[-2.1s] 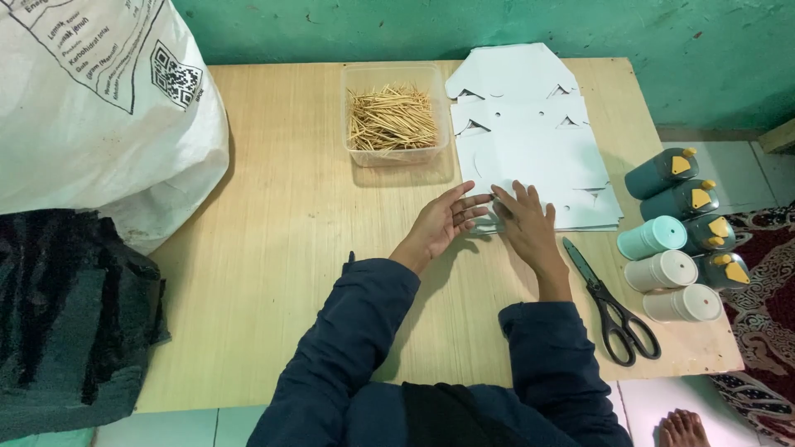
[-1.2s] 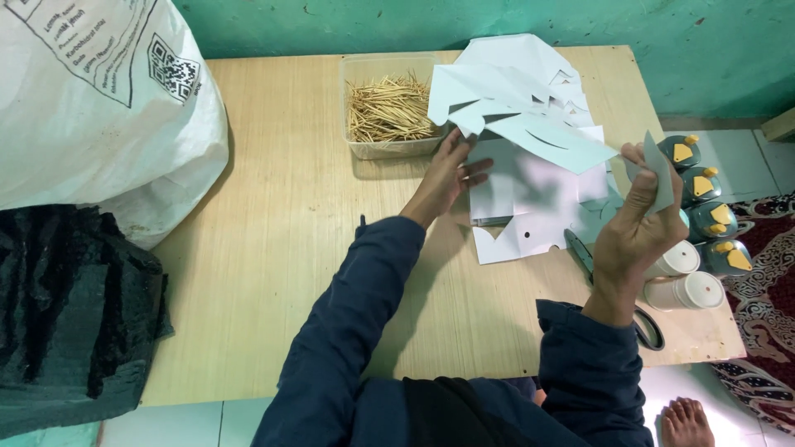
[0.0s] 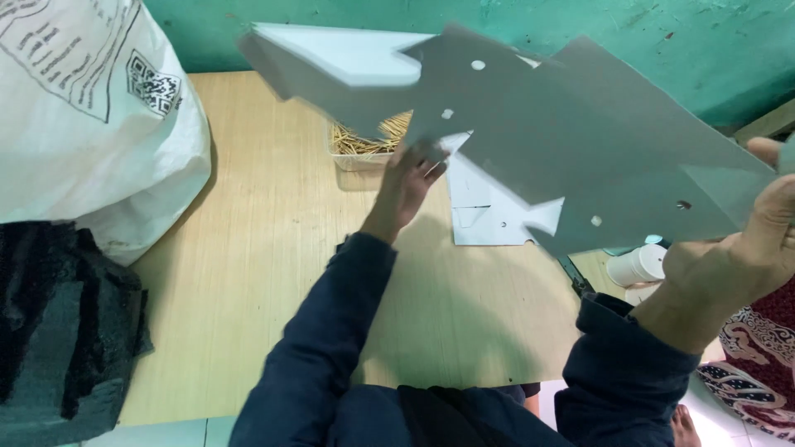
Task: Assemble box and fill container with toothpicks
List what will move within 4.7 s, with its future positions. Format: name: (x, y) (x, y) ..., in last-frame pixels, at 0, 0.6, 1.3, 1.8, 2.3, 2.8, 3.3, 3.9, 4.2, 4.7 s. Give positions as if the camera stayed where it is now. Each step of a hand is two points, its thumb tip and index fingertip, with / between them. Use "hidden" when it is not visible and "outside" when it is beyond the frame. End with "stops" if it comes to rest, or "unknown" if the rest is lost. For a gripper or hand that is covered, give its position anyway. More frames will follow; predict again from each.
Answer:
white cardboard box: (522, 130) (369, 260) (353, 271) (354, 264) (350, 270) (352, 266) (347, 268) (342, 268) (342, 268) (334, 266)
left hand: (416, 149)/(427, 131) (315, 317)/(338, 335) (382, 356)/(397, 309) (384, 324)/(388, 311) (393, 290)/(379, 313) (383, 281)/(371, 305) (395, 282)/(378, 310) (367, 336)/(357, 281) (310, 369)/(318, 316) (333, 318)/(332, 318)
right hand: (790, 181)/(768, 152) (442, 172)/(450, 178) (484, 277)/(461, 258) (462, 311)/(448, 305) (445, 293)/(444, 292) (466, 288)/(459, 290) (419, 297)/(417, 292) (405, 292)/(404, 283) (403, 292)/(402, 284) (401, 292)/(395, 288)

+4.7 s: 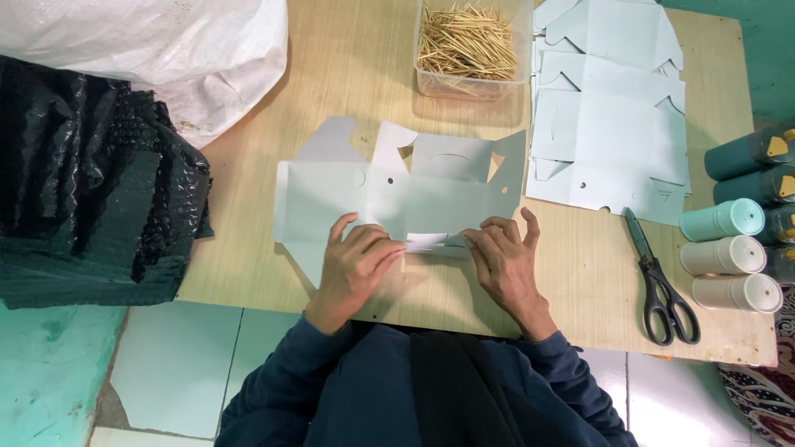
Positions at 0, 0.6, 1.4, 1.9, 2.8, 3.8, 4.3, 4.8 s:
white cardboard box: (407, 199) (412, 187) (419, 174) (424, 170) (419, 166) (467, 186) (461, 182) (454, 185)
left hand: (402, 250)/(400, 250) (436, 238)/(429, 240) (442, 233)/(433, 231) (440, 234)/(440, 218) (365, 212)/(378, 212) (425, 248)/(429, 227) (409, 273)/(421, 258) (408, 230)/(405, 235)
right hand: (470, 240)/(465, 235) (464, 240)/(459, 238) (464, 235)/(461, 229) (459, 235)/(460, 230) (549, 224)/(540, 216) (499, 246)/(483, 243) (498, 244)/(486, 237) (489, 235)/(480, 228)

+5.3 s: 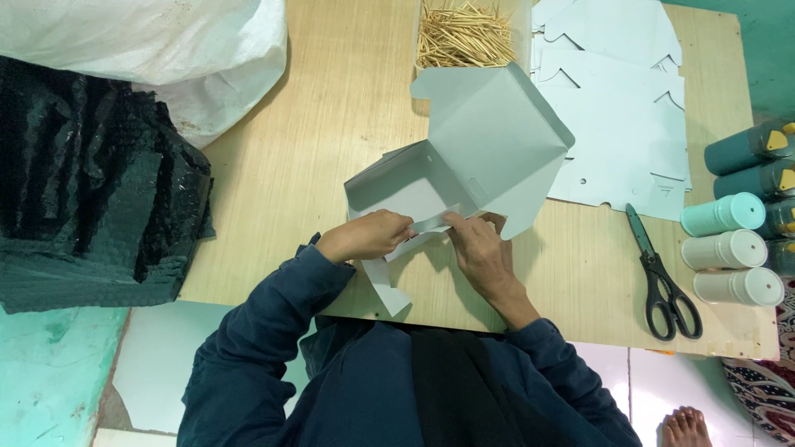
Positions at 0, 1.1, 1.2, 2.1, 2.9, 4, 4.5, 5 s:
left hand: (409, 232)/(407, 232) (403, 273)/(399, 271) (394, 257)/(394, 256) (420, 237)/(418, 214) (435, 242)/(437, 230) (433, 241)/(431, 235) (412, 202)/(398, 173) (385, 217)/(386, 214)
right hand: (450, 230)/(444, 219) (441, 221)/(439, 220) (442, 221)/(440, 219) (434, 224)/(426, 208) (438, 241)/(435, 208) (441, 234)/(435, 225) (457, 223)/(457, 219) (467, 212)/(465, 207)

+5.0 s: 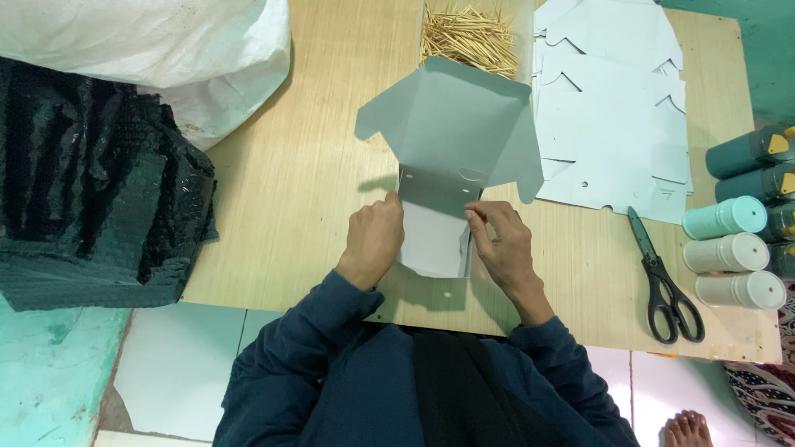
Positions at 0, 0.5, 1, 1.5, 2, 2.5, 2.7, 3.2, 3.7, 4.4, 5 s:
white cardboard box: (441, 174) (444, 173) (441, 172) (440, 171) (438, 170) (395, 132) (364, 115) (325, 104) (326, 101) (324, 136) (324, 136)
left hand: (387, 218)/(387, 215) (389, 218)/(387, 189) (392, 216)/(384, 189) (400, 197)/(390, 201) (388, 208)/(386, 203) (343, 170)/(344, 170) (318, 151)/(316, 157) (289, 137)/(284, 152) (289, 136)/(284, 151) (302, 107)/(288, 89) (554, 166)/(563, 161)
right hand: (469, 212)/(467, 208) (472, 216)/(483, 197) (480, 207)/(483, 195) (476, 207)/(484, 192) (475, 207)/(482, 190) (436, 172)/(439, 154) (406, 154)/(407, 136) (373, 135)/(379, 120) (372, 135)/(379, 119) (381, 138)/(413, 120) (580, 176)/(595, 153)

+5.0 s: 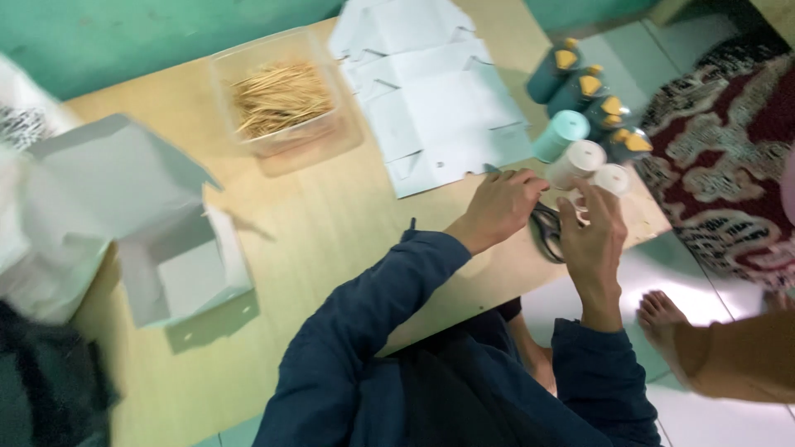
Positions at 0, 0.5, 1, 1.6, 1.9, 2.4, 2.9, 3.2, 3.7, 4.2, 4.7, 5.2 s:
white toothpick holder: (600, 189) (563, 200) (574, 231) (445, 290) (448, 291) (464, 288) (468, 292) (465, 282) (466, 261) stops
white round holder lid: (610, 181) (567, 190) (595, 230) (449, 286) (455, 289) (515, 280) (506, 278) stops
clear plastic tub of toothpicks: (278, 98) (278, 98) (278, 98) (278, 98) (278, 98) (278, 98) (278, 98) (463, 125) (471, 151) (481, 194) (469, 189) (469, 189)
left hand: (537, 192)/(546, 187) (531, 209)/(541, 191) (547, 254)/(556, 212) (450, 300)/(440, 263) (452, 298)/(442, 264) (473, 297)/(460, 259) (475, 299)/(463, 259) (474, 287)/(462, 248) (471, 264)/(461, 226) (446, 278)/(439, 240) (458, 178)/(465, 168) (451, 173)/(457, 160)
right hand: (560, 203)/(573, 181) (546, 205)/(577, 177) (562, 236)/(612, 211) (435, 301)/(435, 259) (436, 301)/(446, 257) (493, 287)/(517, 249) (494, 236)/(502, 205) (484, 150)/(487, 128) (484, 175)/(485, 175) (498, 233)/(497, 228) (488, 196)/(489, 191) (466, 187)/(468, 186)

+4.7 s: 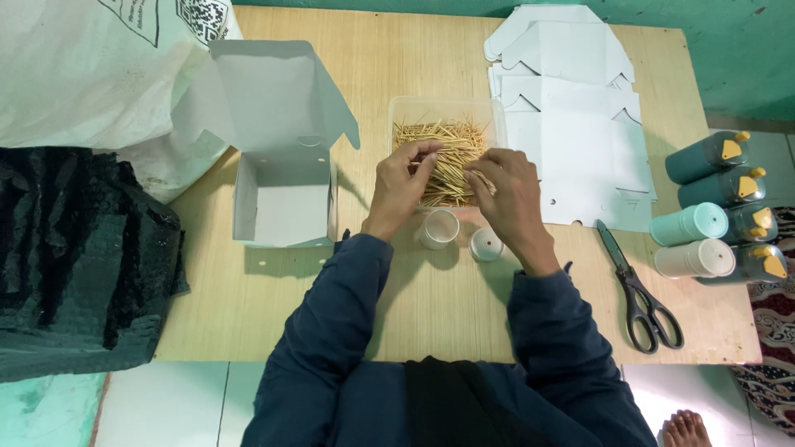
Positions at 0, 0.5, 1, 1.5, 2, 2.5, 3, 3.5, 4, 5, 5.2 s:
small bunch of toothpicks: hidden hidden (451, 147) (436, 146) (431, 156) (434, 158) (443, 161) (428, 154) stops
left hand: (434, 156)/(441, 145) (428, 151)/(432, 138) (447, 157)/(449, 144) (437, 157)/(440, 141) (433, 163)/(434, 155) (440, 169)/(438, 154) (449, 177)/(445, 160) (433, 167)/(431, 155) stops
right hand: (466, 174)/(467, 169) (444, 168)/(447, 166) (451, 155)/(453, 150) (449, 156)/(446, 150) (450, 164)/(450, 161) (463, 138)/(463, 136) (457, 139)/(457, 139) (448, 148)/(446, 143) (444, 153)/(445, 153) (454, 141)/(450, 143) (456, 141)/(450, 142)

